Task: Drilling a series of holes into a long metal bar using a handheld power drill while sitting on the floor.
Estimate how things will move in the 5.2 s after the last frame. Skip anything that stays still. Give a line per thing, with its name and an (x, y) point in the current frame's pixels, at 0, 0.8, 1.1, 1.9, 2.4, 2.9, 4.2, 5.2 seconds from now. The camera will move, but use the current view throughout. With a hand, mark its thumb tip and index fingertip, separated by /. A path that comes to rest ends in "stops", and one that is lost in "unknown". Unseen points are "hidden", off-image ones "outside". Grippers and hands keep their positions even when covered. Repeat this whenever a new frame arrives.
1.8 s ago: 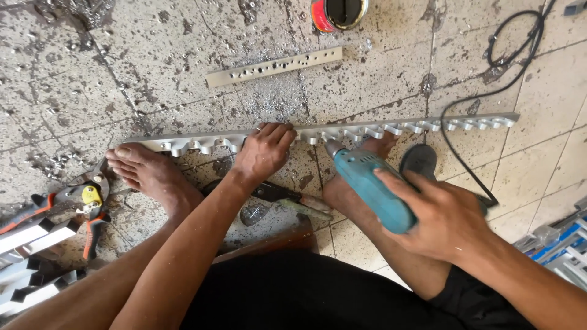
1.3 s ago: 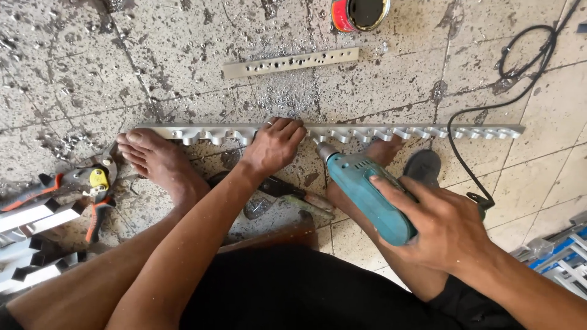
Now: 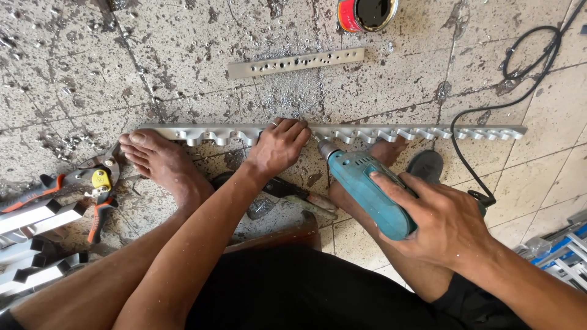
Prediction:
teal corded power drill: (371, 191) (356, 192) (356, 190) (360, 197) (363, 196) (368, 205) (346, 191) (357, 193)
left hand: (304, 140)/(305, 132) (302, 139)/(306, 130) (302, 137)/(306, 129) (301, 136)/(303, 135) (307, 140)/(303, 138) (273, 139)/(283, 125) (270, 137)/(282, 129) (288, 134)/(296, 130)
right hand: (383, 228)/(379, 173) (364, 210)/(345, 176) (366, 214)/(347, 174) (374, 224)/(361, 181) (377, 232)/(365, 180) (384, 245)/(373, 188) (370, 232)/(350, 178) (363, 217)/(343, 179)

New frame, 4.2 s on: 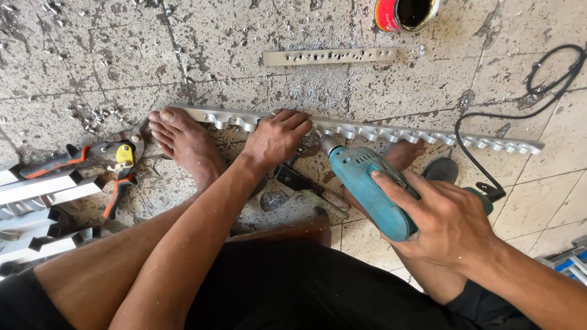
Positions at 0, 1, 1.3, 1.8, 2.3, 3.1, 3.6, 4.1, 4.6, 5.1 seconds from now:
teal corded power drill: (372, 188) (385, 190) (388, 187) (378, 184) (373, 186) (392, 213) (378, 199) (373, 195) stops
long metal bar with wavy loops: (349, 129) (361, 132) (365, 127) (375, 124) (379, 129) (379, 134) stops
left hand: (294, 129)/(308, 122) (312, 128)/(320, 125) (309, 125)/(323, 121) (311, 121)/(322, 116) (308, 121)/(313, 114) (292, 127)/(296, 122) (301, 128)/(300, 129) (302, 131)/(307, 124) stops
right hand: (392, 231)/(379, 174) (389, 214)/(373, 175) (391, 213)/(374, 176) (396, 209)/(365, 168) (380, 227)/(370, 170) (403, 249)/(398, 193) (389, 238)/(388, 182) (383, 230)/(383, 176) (384, 229)/(385, 174) (382, 225)/(382, 172)

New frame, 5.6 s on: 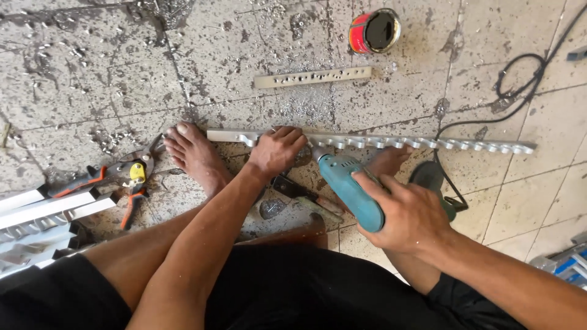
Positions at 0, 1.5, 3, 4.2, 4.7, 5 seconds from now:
teal corded power drill: (352, 190) (366, 201) (337, 182) (341, 195) (344, 199) (366, 196)
long metal bar with wavy loops: (367, 141) (370, 143) (358, 142) (357, 139) (366, 147) (385, 152)
left hand: (306, 142)/(300, 143) (297, 141)/(301, 139) (275, 141)/(283, 136) (275, 142)/(283, 136) (261, 141)/(270, 138) (289, 150)/(294, 146)
right hand: (362, 217)/(359, 175) (382, 232)/(371, 179) (350, 211)/(339, 164) (359, 219)/(338, 178) (368, 232)/(347, 183) (380, 227)/(373, 176)

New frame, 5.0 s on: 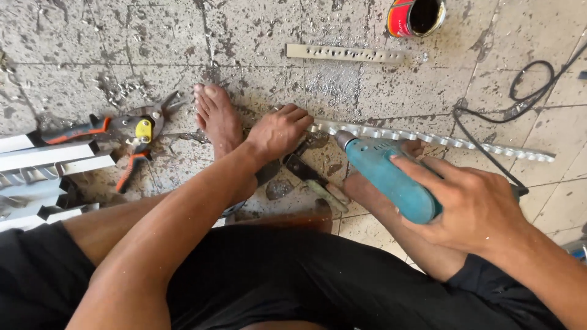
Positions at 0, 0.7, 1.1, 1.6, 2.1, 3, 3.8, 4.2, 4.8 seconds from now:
teal corded power drill: (391, 176) (373, 174) (367, 176) (367, 164) (364, 170) (422, 191) (382, 177) stops
long metal bar with wavy loops: (404, 137) (415, 134) (415, 132) (417, 122) (417, 126) (410, 142) (417, 139) stops
right hand: (402, 210)/(401, 156) (387, 207)/(379, 157) (367, 190)/(357, 161) (380, 178)/(362, 151) (383, 201)/(366, 155) (434, 228)/(442, 178) (390, 207)/(397, 163) (388, 211)/(393, 164) (390, 209)/(395, 159)

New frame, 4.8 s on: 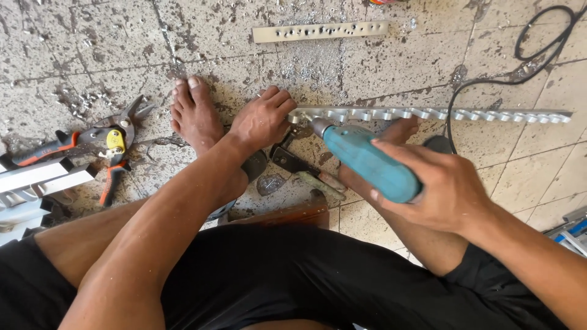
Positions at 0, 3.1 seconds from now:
right hand: (379, 194)/(381, 140) (419, 161)/(416, 146)

